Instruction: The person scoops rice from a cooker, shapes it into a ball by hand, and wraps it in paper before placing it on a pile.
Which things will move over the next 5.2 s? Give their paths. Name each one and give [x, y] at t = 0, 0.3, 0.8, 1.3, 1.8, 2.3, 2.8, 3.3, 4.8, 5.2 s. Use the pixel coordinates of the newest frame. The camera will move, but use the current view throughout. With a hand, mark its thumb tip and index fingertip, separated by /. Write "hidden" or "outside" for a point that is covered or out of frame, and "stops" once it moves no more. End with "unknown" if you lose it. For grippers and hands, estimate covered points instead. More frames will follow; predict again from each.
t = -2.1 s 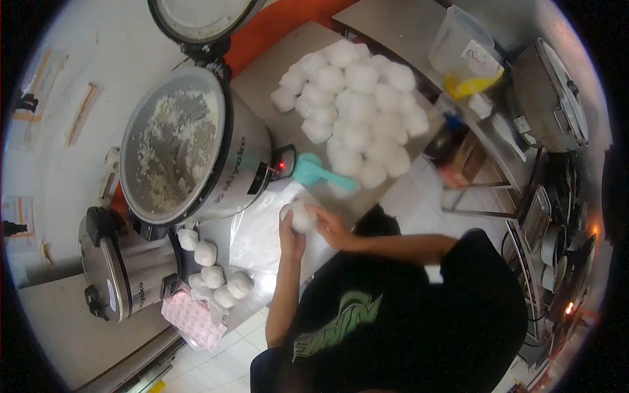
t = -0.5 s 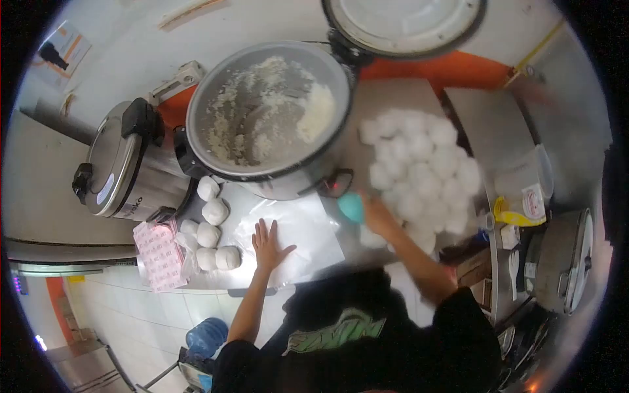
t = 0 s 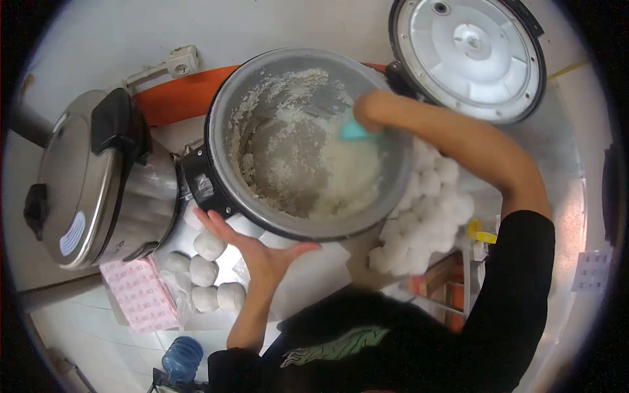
teal rice scoop: [356, 131] [338, 180] [325, 164] [312, 189] [322, 173] [306, 202] [342, 184] [345, 277] [362, 233] [362, 233]
ball of rice: hidden hidden hidden hidden hidden hidden [326, 194] [332, 274] [291, 272] [291, 272]
white wrapping paper sheet: [314, 270] [314, 270] [314, 270] [314, 270] [314, 270] [314, 270] [314, 270] [314, 270] [297, 278] [295, 274]
left hand: [317, 247]/[206, 214] [312, 249]/[208, 205] [310, 251]/[212, 204] [305, 247]/[203, 197] [300, 246]/[206, 193] [302, 245]/[205, 190] [304, 245]/[202, 196] [300, 307]/[267, 280] [288, 305]/[283, 303] [279, 312]/[281, 303]
right hand: [377, 126]/[376, 119] [355, 174]/[363, 170] [342, 156]/[347, 150] [325, 189]/[322, 190] [336, 170]/[331, 164] [327, 196]/[312, 188] [362, 181]/[350, 184] [348, 290]/[341, 292] [341, 285]/[334, 263] [338, 277]/[332, 275]

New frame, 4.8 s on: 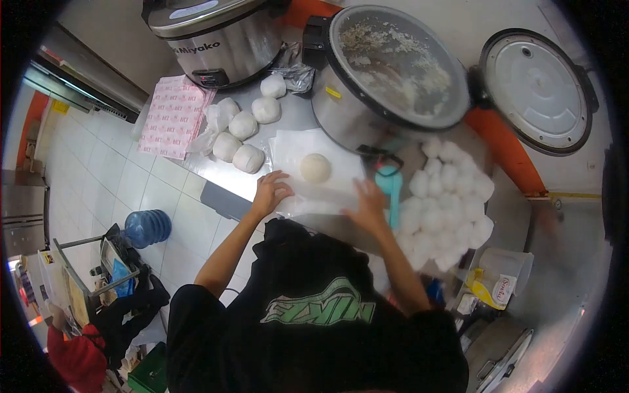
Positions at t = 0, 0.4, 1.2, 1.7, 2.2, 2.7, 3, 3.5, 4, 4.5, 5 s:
ball of rice: [316, 168] [316, 168] [316, 168] [316, 168] [314, 189] [310, 197] [311, 193] [315, 192] [313, 188] [312, 189] [314, 194]
white wrapping paper sheet: [316, 177] [315, 177] [304, 188] [306, 189] [301, 195] [297, 199] [299, 194] [315, 191] [320, 188] [323, 190] [331, 194]
left hand: [291, 195]/[288, 191] [275, 202]/[284, 193] [290, 199]/[284, 186] [301, 161]/[307, 155] [309, 218]/[311, 200] [316, 221]/[314, 193] [309, 207]/[313, 191] [293, 191]/[297, 186] [292, 183]/[293, 178] [298, 183]/[299, 180] [303, 184]/[310, 180]
right hand: [347, 208]/[356, 180] [348, 205]/[345, 198] [343, 182]/[345, 171] [344, 183]/[346, 175] [332, 182]/[328, 172] [317, 189]/[309, 179] [321, 199]/[314, 181] [334, 210]/[333, 201] [338, 198]/[338, 194] [333, 194]/[334, 191] [334, 202]/[333, 204]

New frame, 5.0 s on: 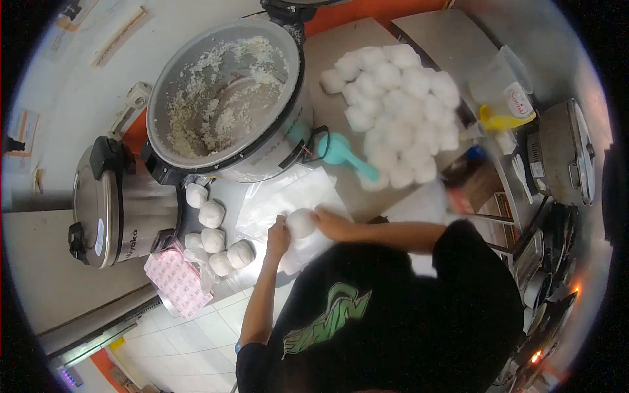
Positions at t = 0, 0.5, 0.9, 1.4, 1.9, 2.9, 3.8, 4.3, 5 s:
teal rice scoop: [341, 153] [341, 153] [341, 153] [363, 130] [423, 127] [292, 89] [253, 137] [252, 118] [228, 134]
ball of rice: [301, 223] [312, 215] [345, 201] [349, 173] [354, 144] hidden hidden hidden hidden
white wrapping paper sheet: [301, 223] [309, 216] [340, 204] [345, 175] [352, 145] hidden hidden hidden hidden
left hand: [285, 229]/[285, 221] [307, 207]/[295, 206] [323, 201]/[330, 193] [327, 171]/[333, 165] [352, 146]/[339, 141] [236, 167]/[162, 170] [243, 173]/[176, 183] [248, 181]/[180, 186] [239, 169]/[169, 173]
right hand: [315, 217]/[318, 216] [325, 219]/[321, 211] [346, 200]/[334, 194] [382, 135]/[370, 106] [434, 141]/[436, 107] [292, 77]/[296, 74] [249, 127]/[254, 131] [255, 111]/[249, 100] [227, 127]/[230, 134]

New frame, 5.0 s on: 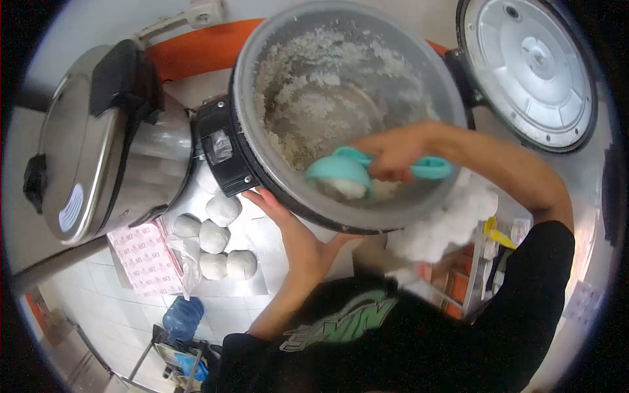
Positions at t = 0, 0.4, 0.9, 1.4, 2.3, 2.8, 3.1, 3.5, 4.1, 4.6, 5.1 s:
teal rice scoop: [350, 171] [443, 178] [314, 252] [308, 251] [378, 233] stops
ball of rice: [344, 187] [427, 180] hidden hidden [309, 255] stops
white wrapping paper sheet: [280, 255] [280, 255] [280, 255] [280, 255] [309, 242] [310, 244] [313, 246] [314, 258] [313, 250] [312, 242] [311, 249]
left hand: [358, 234]/[256, 189] [305, 251]/[280, 224] [316, 278]/[279, 253] [316, 277]/[279, 255] [300, 294]/[298, 292] [299, 290]/[297, 288] [299, 293]/[296, 287] [288, 297]/[287, 293] [324, 291]/[318, 281] [288, 246]/[288, 237] [293, 259]/[295, 252]
right hand: [375, 180]/[357, 177] [455, 207]/[437, 195] [327, 267]/[325, 243] [310, 268]/[314, 245] [349, 278]/[343, 263] [343, 281]/[338, 273] [352, 262]/[346, 256] [359, 277]/[355, 273] [333, 241]/[331, 233] [334, 234]/[333, 230] [334, 237]/[324, 224]

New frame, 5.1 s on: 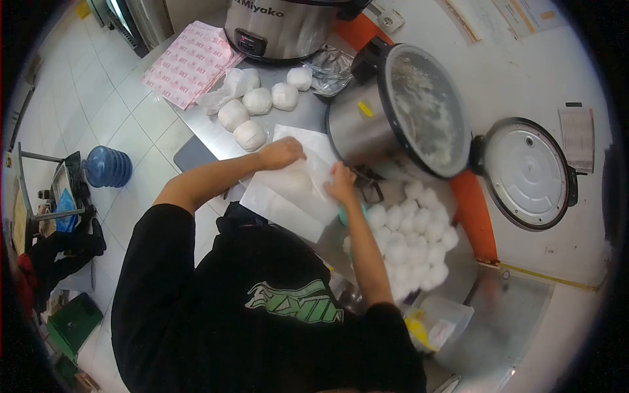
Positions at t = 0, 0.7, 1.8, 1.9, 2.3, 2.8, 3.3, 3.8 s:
ball of rice: [297, 182] [297, 182] [297, 182] [297, 182] [297, 182] [296, 184] [295, 197] [294, 191]
white wrapping paper sheet: [295, 187] [295, 188] [292, 188] [293, 188] [292, 189] [292, 189] [290, 199] [296, 196]
left hand: [295, 162]/[304, 158] [292, 165]/[300, 164] [292, 155]/[300, 142] [286, 157]/[300, 148] [279, 158]/[294, 148] [286, 220]/[297, 200] [301, 221]/[300, 195] [288, 184]/[297, 178]
right hand: [328, 184]/[332, 168] [332, 183]/[334, 173] [331, 186]/[327, 164] [332, 185]/[330, 163] [324, 173]/[319, 157] [313, 177]/[310, 164] [302, 195]/[299, 183] [311, 205]/[308, 188]

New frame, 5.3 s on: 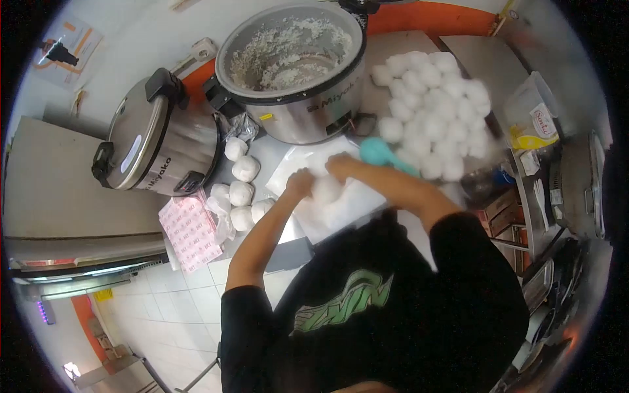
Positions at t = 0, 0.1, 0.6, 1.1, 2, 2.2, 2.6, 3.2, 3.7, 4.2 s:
teal rice scoop: [380, 154] [380, 154] [380, 154] [380, 154] [380, 154] [380, 154] [371, 152] [386, 154] [310, 61] [309, 130]
ball of rice: [325, 188] [326, 188] [327, 192] [331, 184] [397, 120] [397, 119] [397, 124] hidden hidden hidden
white wrapping paper sheet: [325, 188] [326, 188] [327, 192] [330, 184] [397, 120] [396, 119] [397, 124] hidden hidden hidden
left hand: [311, 191]/[308, 181] [312, 194]/[307, 189] [311, 194]/[309, 190] [332, 174]/[321, 172] [403, 105]/[385, 105] [398, 101]/[382, 100] [568, 182]/[565, 178] [194, 111]/[213, 112] [226, 84]/[209, 75] [225, 86]/[211, 74]
right hand: [342, 181]/[337, 173] [341, 181]/[339, 175] [348, 190]/[343, 184] [349, 196]/[345, 184] [461, 175]/[466, 155] [450, 175]/[451, 159] [385, 161]/[380, 139] [391, 151]/[379, 123] [305, 56]/[306, 42] [299, 101]/[289, 103]

